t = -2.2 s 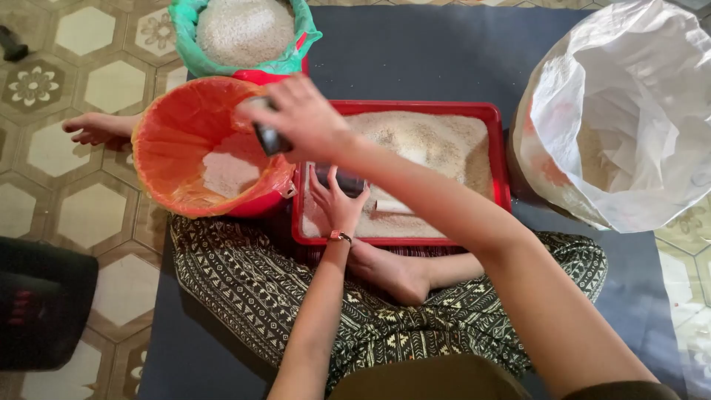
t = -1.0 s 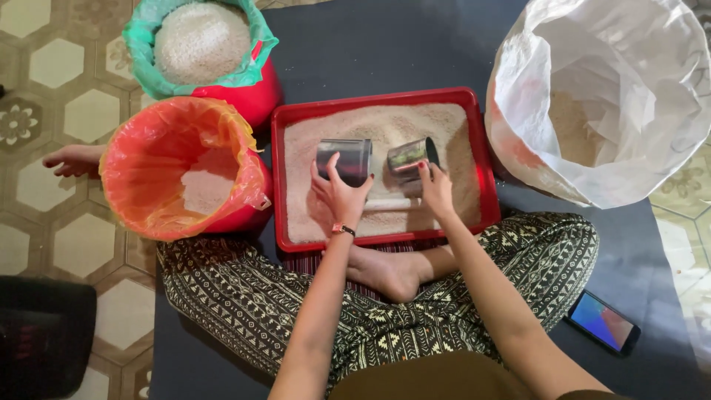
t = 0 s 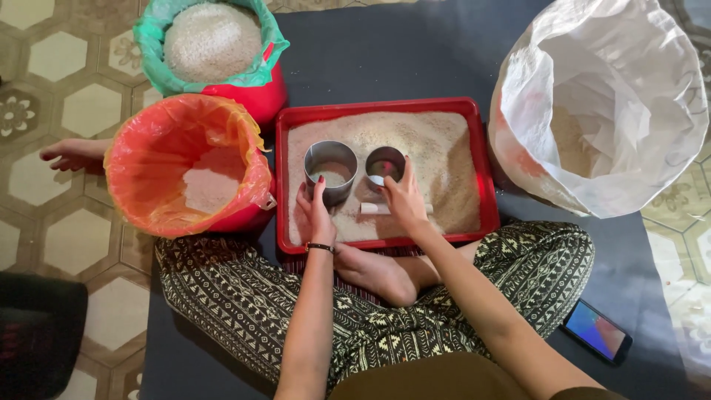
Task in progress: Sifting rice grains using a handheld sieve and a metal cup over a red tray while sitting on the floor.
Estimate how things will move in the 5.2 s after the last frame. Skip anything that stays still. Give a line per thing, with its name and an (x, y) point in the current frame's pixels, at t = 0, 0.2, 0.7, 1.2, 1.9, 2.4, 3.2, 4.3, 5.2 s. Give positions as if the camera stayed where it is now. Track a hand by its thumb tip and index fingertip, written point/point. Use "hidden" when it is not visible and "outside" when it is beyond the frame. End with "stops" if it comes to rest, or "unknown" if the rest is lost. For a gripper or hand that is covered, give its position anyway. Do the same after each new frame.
large metal cup: (330, 170) (332, 170) (346, 143) (362, 121) (324, 167) (320, 172) (321, 171) (320, 160) (320, 172)
small metal cup: (386, 168) (390, 170) (390, 171) (390, 171) (390, 171) (390, 171) (391, 162) (235, 125) (394, 157)
white plastic tube: (391, 209) (391, 209) (391, 209) (391, 209) (393, 210) (396, 146) (395, 206) stops
left hand: (328, 170)/(309, 176) (328, 172)/(304, 181) (373, 169)/(325, 138) (381, 159)/(360, 127) (352, 186)/(312, 163) (346, 192)/(310, 170) (348, 188)/(310, 168) (347, 191)/(308, 177) (349, 192)/(310, 170)
right hand: (378, 186)/(385, 184) (385, 191)/(394, 174) (384, 215)/(395, 203) (384, 215)/(395, 203) (388, 218)/(383, 203) (388, 152)/(386, 141) (384, 181)/(400, 175) (250, 142)/(209, 157) (370, 184)/(384, 158)

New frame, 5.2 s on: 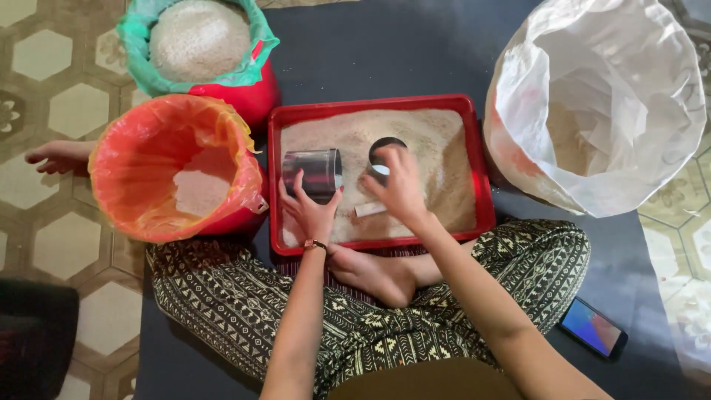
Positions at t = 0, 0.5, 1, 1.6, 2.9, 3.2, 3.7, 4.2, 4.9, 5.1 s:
large metal cup: (312, 172) (313, 175) (310, 173) (313, 161) (329, 170) (328, 172) (331, 155) (365, 132) (314, 169) (309, 174)
small metal cup: (387, 157) (386, 163) (386, 163) (416, 146) (386, 166) (381, 158) (384, 170) stops
left hand: (342, 193)/(301, 170) (340, 194)/(302, 174) (339, 191)/(300, 173) (337, 179)/(296, 157) (320, 176)/(292, 180) (321, 178)/(293, 182) (335, 165)/(293, 158) (379, 166)/(374, 141) (340, 187)/(308, 167) (334, 191)/(299, 174)

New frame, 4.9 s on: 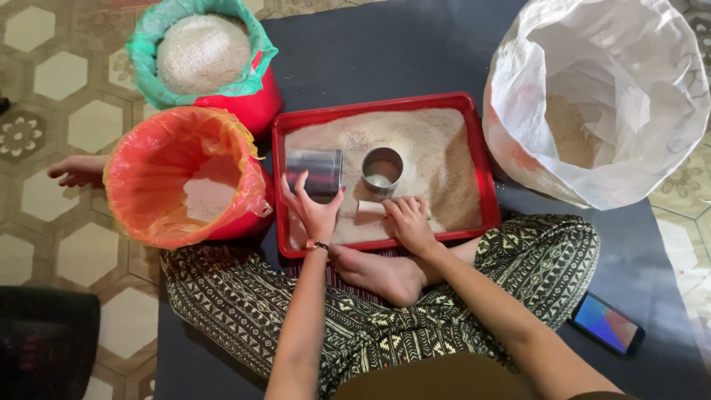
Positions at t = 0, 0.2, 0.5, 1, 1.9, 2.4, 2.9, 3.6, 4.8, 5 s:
large metal cup: (313, 173) (310, 178) (309, 178) (309, 179) (308, 178) (308, 177) (315, 167) (307, 179) (349, 159) (338, 161)
small metal cup: (382, 170) (382, 170) (382, 170) (382, 170) (379, 169) (350, 140) (228, 133) (298, 113) (405, 163) (405, 159)
white plastic tube: (390, 208) (381, 202) (388, 145) (391, 187) (383, 205) stops
left hand: (341, 190)/(307, 172) (335, 194)/(300, 179) (334, 196)/(298, 179) (337, 194)/(298, 178) (334, 195)/(298, 179) (336, 194)/(298, 179) (333, 197)/(293, 183) (335, 193)/(297, 176) (374, 174)/(337, 158) (342, 171)/(309, 168)
right hand: (385, 217)/(381, 202) (379, 208)/(372, 194) (382, 155)/(379, 138) (379, 193)/(374, 182) (361, 191)/(392, 147) (335, 170)/(360, 120) (190, 158)/(180, 149) (297, 150)/(300, 92) (417, 164)/(415, 172) (405, 177)/(412, 175)

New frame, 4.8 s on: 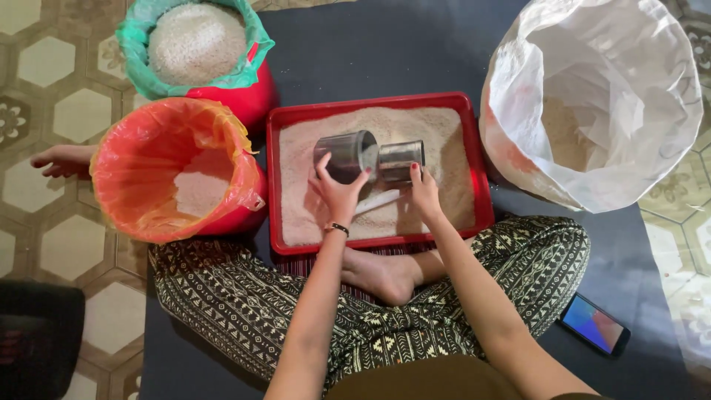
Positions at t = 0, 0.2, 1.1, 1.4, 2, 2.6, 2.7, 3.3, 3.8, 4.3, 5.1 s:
large metal cup: (344, 156) (332, 157) (323, 169) (321, 167) (319, 168) (319, 164) (318, 165) (320, 164) (319, 164) (318, 151) (352, 122)
small metal cup: (401, 161) (401, 157) (380, 175) stops
left hand: (369, 172)/(331, 154) (336, 168)/(303, 164) (317, 175)/(294, 174) (314, 174)/(292, 173) (309, 175)/(287, 174) (309, 174)/(287, 172) (309, 174)/(288, 173) (311, 174)/(289, 172) (311, 174)/(290, 172) (317, 166)/(282, 163) (370, 159)/(349, 127)
right hand: (413, 162)/(411, 170) (400, 175)/(408, 174) (368, 195)/(383, 191) (374, 213)/(400, 194) (375, 216)/(381, 201) stops

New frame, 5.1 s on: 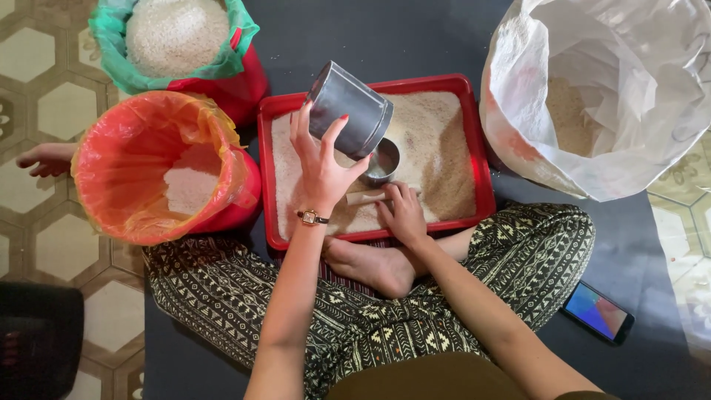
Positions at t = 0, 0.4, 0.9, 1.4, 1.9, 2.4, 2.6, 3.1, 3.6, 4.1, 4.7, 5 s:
large metal cup: (349, 111) (311, 143) (303, 168) (303, 167) (304, 169) (303, 168) (304, 169) (308, 154) (307, 187) (302, 168) (314, 162) (339, 152)
small metal cup: (380, 161) (380, 161) (380, 161) (380, 161) (380, 161) (368, 157) (346, 131) (210, 115) (220, 136) (362, 121) (414, 156) (398, 159)
white plastic tube: (380, 197) (378, 199) (372, 192) (373, 141) (373, 202) stops
left hand: (369, 149)/(346, 116) (338, 168)/(294, 141) (331, 183)/(291, 162) (330, 184)/(291, 162) (331, 185)/(292, 163) (330, 185)/(292, 162) (332, 186)/(292, 163) (332, 189)/(289, 171) (332, 187)/(290, 168) (331, 185)/(290, 163) (347, 174)/(308, 154) (362, 163)/(325, 149)
right hand: (377, 205)/(383, 188) (378, 207)/(385, 188) (372, 195)/(374, 180) (380, 152)/(379, 138) (378, 197)/(389, 154) (354, 180)/(384, 136) (327, 161)/(356, 107) (199, 141)/(157, 136) (233, 156)/(188, 108) (353, 134)/(373, 130) (415, 159)/(425, 161) (406, 163)/(412, 167)

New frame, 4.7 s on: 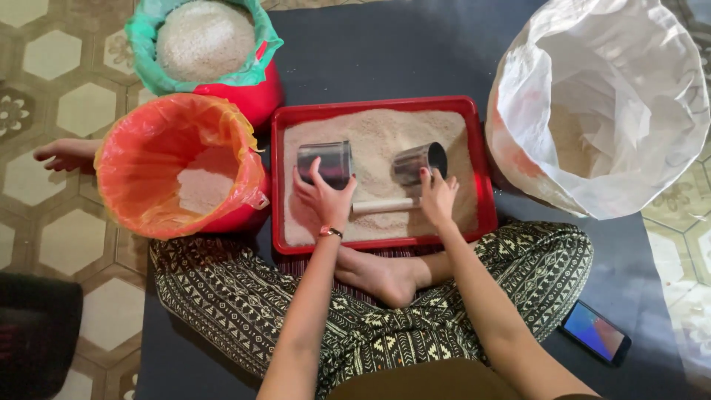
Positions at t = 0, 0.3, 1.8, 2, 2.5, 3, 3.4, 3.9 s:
large metal cup: (324, 164) (348, 156) (332, 147) (340, 138) (359, 119) (327, 139) (315, 170) (313, 171)
small metal cup: (420, 164) (404, 166) (381, 170) stops
white plastic tube: (388, 206) (388, 206) (388, 206) (388, 206) (388, 206) (388, 206) (383, 206) (377, 196)
left hand: (355, 178)/(319, 157) (370, 168)/(335, 153) (348, 160)/(297, 149) (367, 165)/(320, 136) (377, 158)/(354, 124) (358, 164)/(310, 139) (341, 186)/(300, 166) (341, 187)/(298, 166)
right hand: (421, 168)/(429, 171) (412, 171)/(416, 176) (372, 214)/(383, 200) (373, 214)/(383, 200) (374, 214)/(383, 199) (374, 214)/(380, 203) (374, 215)/(376, 206) (370, 202)/(368, 187)

